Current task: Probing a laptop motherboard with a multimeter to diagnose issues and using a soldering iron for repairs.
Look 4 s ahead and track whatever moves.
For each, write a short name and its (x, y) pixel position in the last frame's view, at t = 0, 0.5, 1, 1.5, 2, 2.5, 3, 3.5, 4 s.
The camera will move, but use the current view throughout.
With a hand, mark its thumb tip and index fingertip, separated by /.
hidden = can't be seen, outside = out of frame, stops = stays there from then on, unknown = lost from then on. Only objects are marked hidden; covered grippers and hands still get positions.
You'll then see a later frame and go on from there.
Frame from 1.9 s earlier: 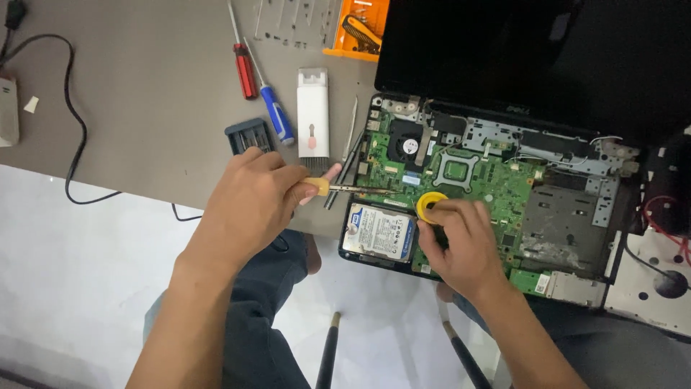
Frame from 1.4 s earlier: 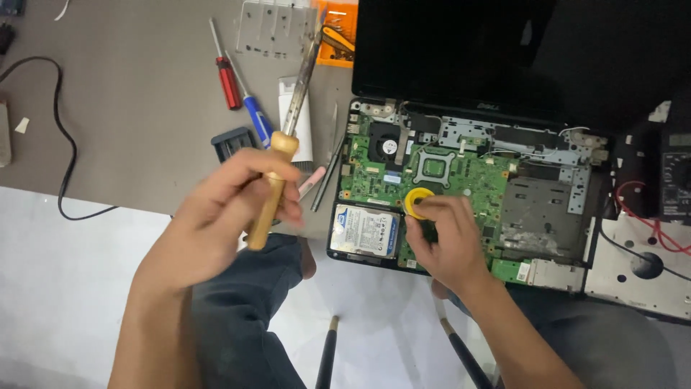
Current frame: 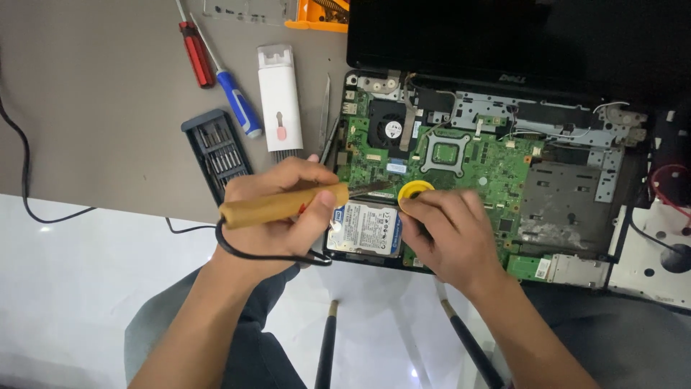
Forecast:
wooden-handled soldering iron: (318, 199) (270, 191) (365, 187) (397, 207) (355, 214) (259, 164) (300, 180) (308, 179) (308, 178)
yellow solder wire spool: (416, 196) (453, 189) (453, 207) (464, 232) (484, 235) hidden hidden hidden hidden
left hand: (330, 195)/(331, 184) (254, 145)/(288, 181) (391, 199)/(401, 218) (417, 218)/(416, 227) (349, 174)/(386, 193) (241, 133)/(279, 147) (302, 151)/(319, 169) stops
right hand: (408, 212)/(405, 201) (467, 190)/(461, 154) (476, 197)/(440, 183) (459, 226)/(437, 220) (469, 208)/(461, 235) (426, 200)/(438, 218) (423, 205)/(436, 223) stops

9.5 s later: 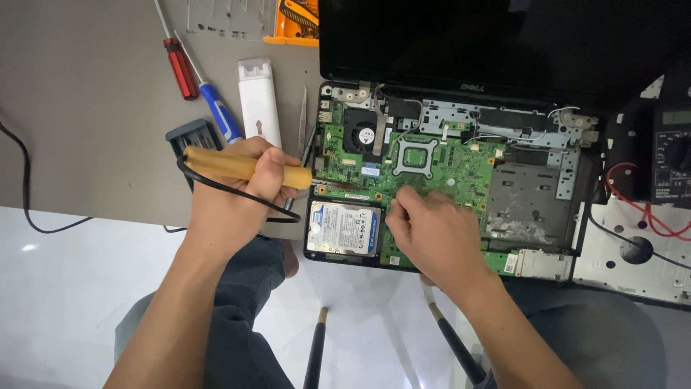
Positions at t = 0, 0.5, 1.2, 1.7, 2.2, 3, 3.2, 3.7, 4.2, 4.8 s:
wooden-handled soldering iron: (285, 175) (293, 172) (284, 172) (255, 168) (254, 159) (272, 161) (274, 162) (273, 164) (273, 162) (156, 134)
left hand: (280, 143)/(297, 163) (280, 142)/(293, 163) (277, 142)/(291, 161) (253, 137)/(279, 157) (263, 135)/(288, 152) (265, 134)/(290, 152) (267, 133)/(290, 153) (268, 135)/(289, 154) (268, 135)/(289, 152) (105, 114)/(185, 109)
right hand: (397, 199)/(412, 223) (398, 199)/(410, 222) (398, 198)/(411, 221) (399, 195)/(413, 218) (402, 194)/(412, 214) (403, 195)/(411, 213) (403, 193)/(413, 213) (400, 190)/(412, 211) (397, 190)/(412, 211) (413, 173)/(425, 216)

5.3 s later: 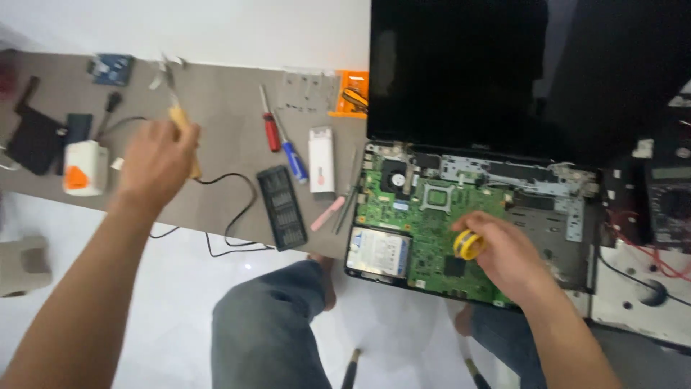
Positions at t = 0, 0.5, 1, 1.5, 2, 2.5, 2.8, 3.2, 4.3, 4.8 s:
wooden-handled soldering iron: (179, 119) (202, 117) (198, 127) stops
yellow solder wire spool: (468, 244) (460, 263) (444, 270) (436, 272) (303, 129) stops
red multimeter probe: outside outside outside outside outside outside outside (503, 260) (468, 236) (475, 247)
black multimeter probe: hidden hidden outside outside outside outside outside hidden hidden (529, 320)
left hand: (188, 147)/(187, 132) (204, 147)/(211, 119) (415, 290)/(422, 249) (432, 277)/(437, 261) (295, 120)/(293, 124) (322, 125)/(321, 110) (451, 208)/(467, 178) (541, 307)/(549, 297) (483, 251)/(494, 248) (492, 241)/(449, 260)
right hand: (475, 224)/(457, 226) (460, 240)/(449, 242) (445, 255)/(436, 250) (443, 255)/(436, 250) outside outside outside (554, 297)/(543, 275) (512, 300)/(512, 281) (504, 308)/(509, 289)

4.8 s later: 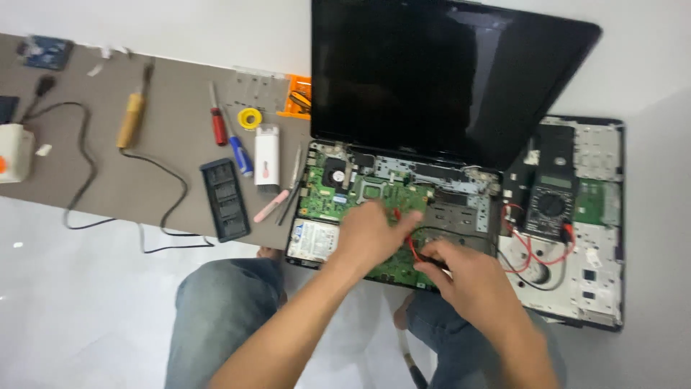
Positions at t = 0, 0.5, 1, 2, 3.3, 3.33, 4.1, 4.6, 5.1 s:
red multimeter probe: (403, 224) (425, 223) (376, 251) (301, 216) (306, 215) (308, 215) (322, 231) (326, 232) (322, 223)
black multimeter probe: (434, 261) (441, 267) (453, 248) (337, 173) (335, 171) (336, 172) (356, 174) (360, 178) (349, 173)
left hand: (416, 216)/(382, 236) (409, 242)/(417, 199) (377, 242)/(374, 234) (314, 226)/(316, 218) (315, 225)/(316, 216) (316, 225)/(317, 216) (323, 242)/(318, 227) (325, 242)/(321, 229) (324, 235)/(322, 220)
right hand: (423, 271)/(428, 255) (426, 279)/(428, 266) (443, 260)/(448, 248) (340, 172)/(342, 180) (337, 176)/(337, 183) (336, 176)/(337, 184) (342, 185)/(346, 185) (348, 185)/(348, 187) (343, 181)/(344, 183)

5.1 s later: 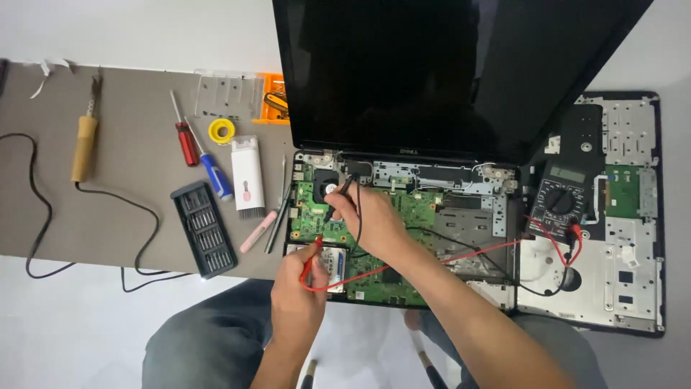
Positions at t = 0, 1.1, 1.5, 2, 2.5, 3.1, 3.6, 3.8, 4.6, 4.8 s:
black multimeter probe: (338, 198) (341, 200) (342, 189) (339, 197) (338, 198) (341, 197) (341, 197) (341, 198) (353, 194) (354, 196)
right hand: (332, 200)/(333, 200) (337, 201)/(337, 200) (334, 200)/(337, 202) (336, 199)/(335, 197) (335, 200)/(335, 196) (335, 200)/(336, 198) (334, 200)/(336, 198) (337, 199)/(337, 195) (344, 201)/(352, 201) (344, 201)/(350, 201)

